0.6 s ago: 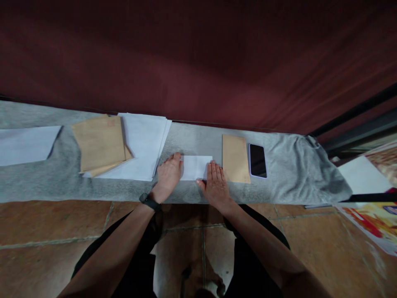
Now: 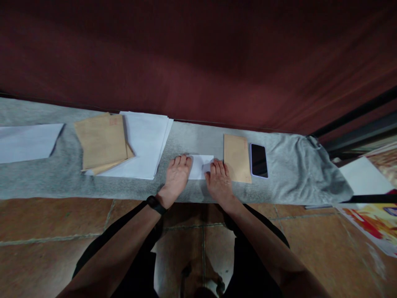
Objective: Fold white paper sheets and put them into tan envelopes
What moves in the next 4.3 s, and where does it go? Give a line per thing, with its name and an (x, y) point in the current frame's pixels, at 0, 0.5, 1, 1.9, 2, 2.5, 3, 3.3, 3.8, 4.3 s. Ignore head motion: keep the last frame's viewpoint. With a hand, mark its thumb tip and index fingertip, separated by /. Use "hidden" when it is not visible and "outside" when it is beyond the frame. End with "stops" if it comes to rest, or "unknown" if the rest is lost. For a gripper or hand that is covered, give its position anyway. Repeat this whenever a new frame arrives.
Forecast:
left hand: (186, 166)/(190, 161) (201, 176)/(200, 161) (203, 187)/(197, 168) (198, 184)/(188, 165) (198, 184)/(187, 164) (194, 179)/(183, 162) (197, 172)/(199, 160) (194, 170)/(193, 157) (191, 169)/(186, 155) (190, 169)/(181, 154)
right hand: (207, 174)/(211, 164) (204, 174)/(202, 162) (196, 183)/(199, 167) (198, 182)/(206, 166) (198, 182)/(206, 166) (198, 180)/(209, 165) (196, 168)/(198, 158) (197, 169)/(203, 158) (201, 171)/(210, 157) (203, 172)/(215, 158)

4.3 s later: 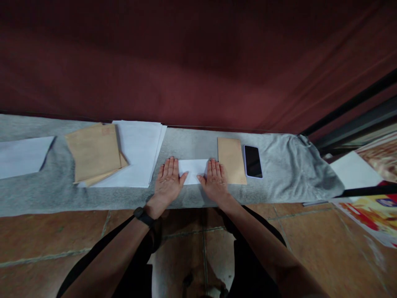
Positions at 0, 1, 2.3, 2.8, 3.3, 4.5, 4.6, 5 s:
left hand: (185, 174)/(176, 160) (190, 185)/(188, 170) (180, 165)/(175, 154) (178, 169)/(177, 154) (179, 170)/(182, 162) (186, 187)/(179, 170) (185, 187)/(177, 170) (184, 185)/(179, 169)
right hand: (199, 176)/(209, 162) (196, 186)/(201, 169) (209, 162)/(211, 170) (206, 165)/(205, 159) (207, 165)/(206, 158) (193, 191)/(202, 172) (193, 191)/(203, 172) (201, 183)/(209, 167)

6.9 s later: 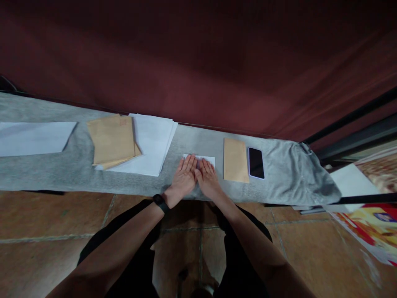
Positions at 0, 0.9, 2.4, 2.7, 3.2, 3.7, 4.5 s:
left hand: (195, 173)/(196, 160) (190, 170)/(185, 158) (191, 183)/(190, 168) (189, 182)/(186, 167) (188, 180)/(182, 165) (196, 175)/(197, 163) (197, 168)/(191, 155)
right hand: (197, 171)/(200, 161) (201, 171)/(212, 160) (199, 184)/(207, 168) (201, 183)/(212, 167) (204, 180)/(216, 166) (198, 171)/(201, 162) (202, 168)/(210, 158)

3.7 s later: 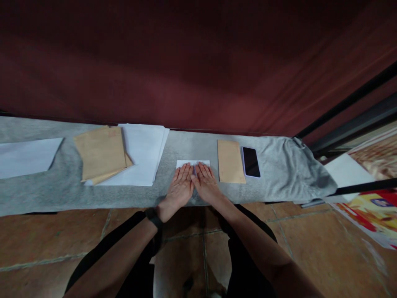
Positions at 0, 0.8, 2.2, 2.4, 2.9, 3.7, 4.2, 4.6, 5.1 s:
left hand: (192, 181)/(192, 168) (192, 174)/(185, 161) (192, 175)/(182, 161) (189, 174)/(182, 161) (181, 175)/(175, 162) (195, 195)/(188, 176) (189, 186)/(184, 170) (192, 182)/(195, 169) (192, 176)/(193, 164)
right hand: (193, 177)/(196, 167) (197, 173)/(205, 161) (193, 186)/(197, 171) (195, 185)/(201, 169) (198, 184)/(206, 169) (201, 184)/(209, 169) (200, 181)/(207, 166) (192, 180)/(196, 168) (193, 173)/(198, 163)

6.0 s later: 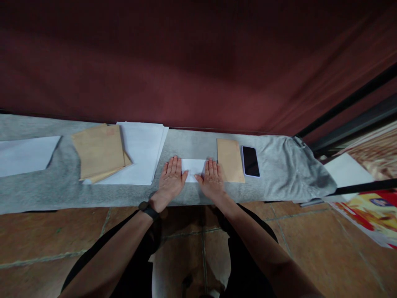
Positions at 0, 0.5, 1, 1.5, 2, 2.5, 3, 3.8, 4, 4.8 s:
left hand: (185, 172)/(179, 160) (183, 173)/(176, 160) (186, 178)/(182, 164) (188, 188)/(193, 173) (187, 186)/(184, 171) (184, 185)/(180, 170) (186, 184)/(184, 168) (185, 182)/(180, 168) (184, 181)/(178, 167) (190, 175)/(188, 162)

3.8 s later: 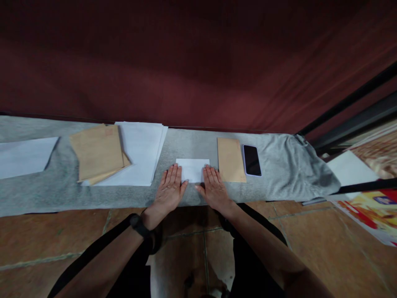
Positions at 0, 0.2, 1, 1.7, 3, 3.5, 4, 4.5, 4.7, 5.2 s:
folded white paper sheet: (193, 171) (192, 170) (193, 170) (192, 171) (187, 162) (198, 160) (196, 164) (196, 161) (195, 167) (199, 171)
left hand: (186, 182)/(180, 168) (184, 181)/(178, 167) (190, 175)/(188, 162) (184, 168)/(181, 158) (172, 149)/(180, 154) (191, 168)/(189, 168) (191, 171)/(188, 170) (184, 163)/(183, 166) (157, 155)/(157, 154) (107, 165)/(75, 164)
right hand: (195, 188)/(204, 169) (197, 186)/(206, 168) (194, 174)/(200, 162) (198, 173)/(204, 161) (196, 169)/(189, 164) (201, 161)/(198, 163) (205, 159)/(203, 162) (201, 163)/(200, 163) (202, 166)/(200, 165) (208, 167)/(206, 161)

